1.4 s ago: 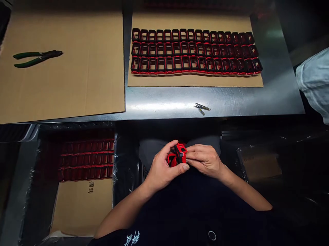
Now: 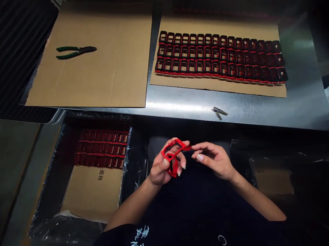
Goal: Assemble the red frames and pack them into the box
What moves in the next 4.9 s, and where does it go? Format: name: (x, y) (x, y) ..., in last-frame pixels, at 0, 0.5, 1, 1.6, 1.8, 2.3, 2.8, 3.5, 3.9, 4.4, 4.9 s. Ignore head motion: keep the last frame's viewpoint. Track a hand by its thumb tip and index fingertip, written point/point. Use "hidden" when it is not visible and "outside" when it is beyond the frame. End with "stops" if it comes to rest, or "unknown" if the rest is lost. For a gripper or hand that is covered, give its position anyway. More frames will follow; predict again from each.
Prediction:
red and black plastic frame: (173, 149) (178, 151) (167, 148) (119, 178) (119, 178) hidden hidden hidden hidden hidden hidden
red and black plastic frame: (173, 167) (176, 169) (164, 166) (135, 173) (127, 175) (108, 180) (194, 152) (196, 152) stops
left hand: (169, 160)/(179, 137) (169, 158)/(193, 147) (152, 155)/(172, 141) (122, 175)/(123, 182) (125, 175)/(125, 183) (112, 160)/(116, 164) (197, 138)/(195, 141) (195, 156)/(190, 145) (199, 165)/(192, 165) (198, 164)/(194, 161) (195, 163)/(193, 138)
right hand: (196, 158)/(191, 150) (197, 155)/(196, 156) (202, 150)/(203, 153) (184, 150)/(188, 150) (184, 149)/(187, 150) (180, 154)/(181, 150) (189, 165)/(193, 137) (198, 167)/(197, 141) (205, 143)/(194, 137) (204, 144)/(192, 134) (204, 152)/(195, 150)

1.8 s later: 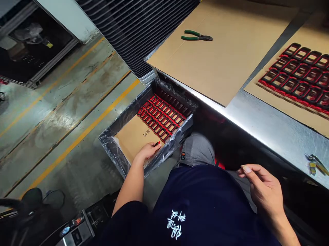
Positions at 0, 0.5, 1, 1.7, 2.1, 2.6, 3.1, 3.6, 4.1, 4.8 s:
red and black plastic frame: (180, 149) (163, 141) (261, 179) (268, 182) (266, 184) (264, 183) (265, 184) (262, 183) (258, 179) (249, 182)
left hand: (163, 145)/(159, 149) (173, 130)/(171, 134) (279, 170)/(263, 168) (270, 186)/(259, 169) (257, 194)/(250, 189) (254, 191)/(257, 187) (248, 188)/(275, 167) (249, 190)/(272, 165) (253, 189)/(258, 167) (246, 163)/(236, 172)
right hand: (242, 166)/(240, 169) (234, 167)/(233, 164) (246, 186)/(269, 164) (261, 196)/(275, 172) (284, 181)/(265, 164) (283, 181)/(263, 160) (276, 188)/(260, 177) (272, 186)/(258, 177) (261, 188)/(252, 180) (258, 191)/(247, 178)

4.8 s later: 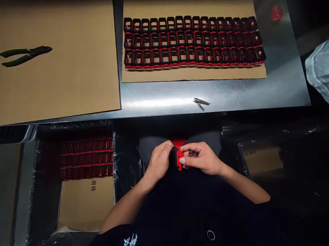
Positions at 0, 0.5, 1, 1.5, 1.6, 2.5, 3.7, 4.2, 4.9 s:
red and black plastic frame: (178, 157) (177, 153) (178, 152) (177, 150) (177, 152) (179, 152) (176, 153) (175, 150) (176, 149)
left hand: (170, 142)/(171, 154) (170, 141)/(173, 153) (171, 156)/(176, 145) (180, 158)/(178, 145) (179, 157)/(177, 146) (182, 160)/(179, 142) (169, 150)/(179, 143) (167, 152)/(174, 139) (183, 160)/(174, 135)
right hand: (178, 163)/(174, 155) (177, 160)/(173, 155) (179, 159)/(175, 159) (178, 159)/(174, 157) (178, 160)/(175, 157) (182, 156)/(177, 161) (179, 157)/(174, 162) (178, 155)/(173, 159) (179, 153)/(176, 157)

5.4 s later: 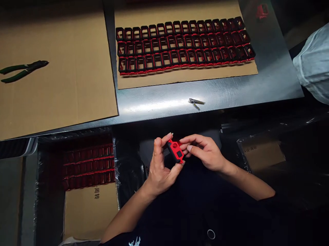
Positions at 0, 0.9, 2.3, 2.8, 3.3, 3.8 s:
red and black plastic frame: (175, 152) (176, 153) (182, 158) (178, 153) (178, 156) (175, 157)
left hand: (181, 161)/(158, 138) (180, 161)/(151, 150) (187, 170)/(156, 147) (180, 162)/(160, 136) (179, 165)/(174, 141) (176, 172)/(173, 146)
right hand: (186, 147)/(179, 143) (175, 160)/(171, 147) (182, 155)/(174, 155) (181, 147)/(173, 146) (180, 153)/(171, 150) (181, 159)/(173, 162)

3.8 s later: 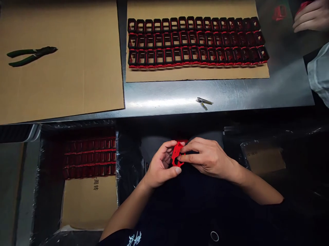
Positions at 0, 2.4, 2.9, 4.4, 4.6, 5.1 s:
red and black plastic frame: (177, 155) (114, 182) stops
left hand: (180, 170)/(177, 144) (114, 184)/(114, 183) (156, 144)/(159, 139) (131, 16)/(121, 22) (144, 12)/(132, 9) (211, 111)/(214, 101)
right hand: (186, 157)/(177, 160) (155, 160)/(159, 155) (259, 77)/(257, 70) (244, 23)/(248, 23) (248, 29)/(250, 29) (258, 58)/(260, 56)

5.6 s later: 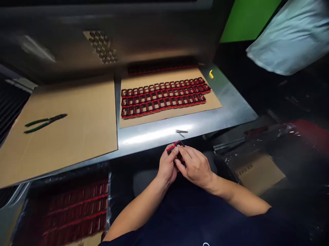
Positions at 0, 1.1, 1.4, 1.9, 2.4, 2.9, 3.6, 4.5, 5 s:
red and black plastic frame: (179, 146) (168, 168) (169, 169) (170, 171) (169, 174) (169, 174) (170, 173) (160, 181) (162, 180)
red and black plastic frame: (171, 148) (160, 168) (161, 169) (162, 171) (160, 173) (160, 174) (161, 173) hidden hidden
left hand: (179, 148)/(177, 147) (167, 170)/(165, 172) (168, 172)/(166, 174) (169, 174)/(166, 175) (167, 176)/(165, 176) stops
right hand: (174, 161)/(170, 148) (164, 187)/(161, 159) (164, 190)/(164, 160) (166, 192)/(163, 161) (165, 191)/(162, 163) (164, 194)/(163, 164) (166, 194)/(164, 162) (156, 193)/(165, 181) (159, 202)/(154, 173)

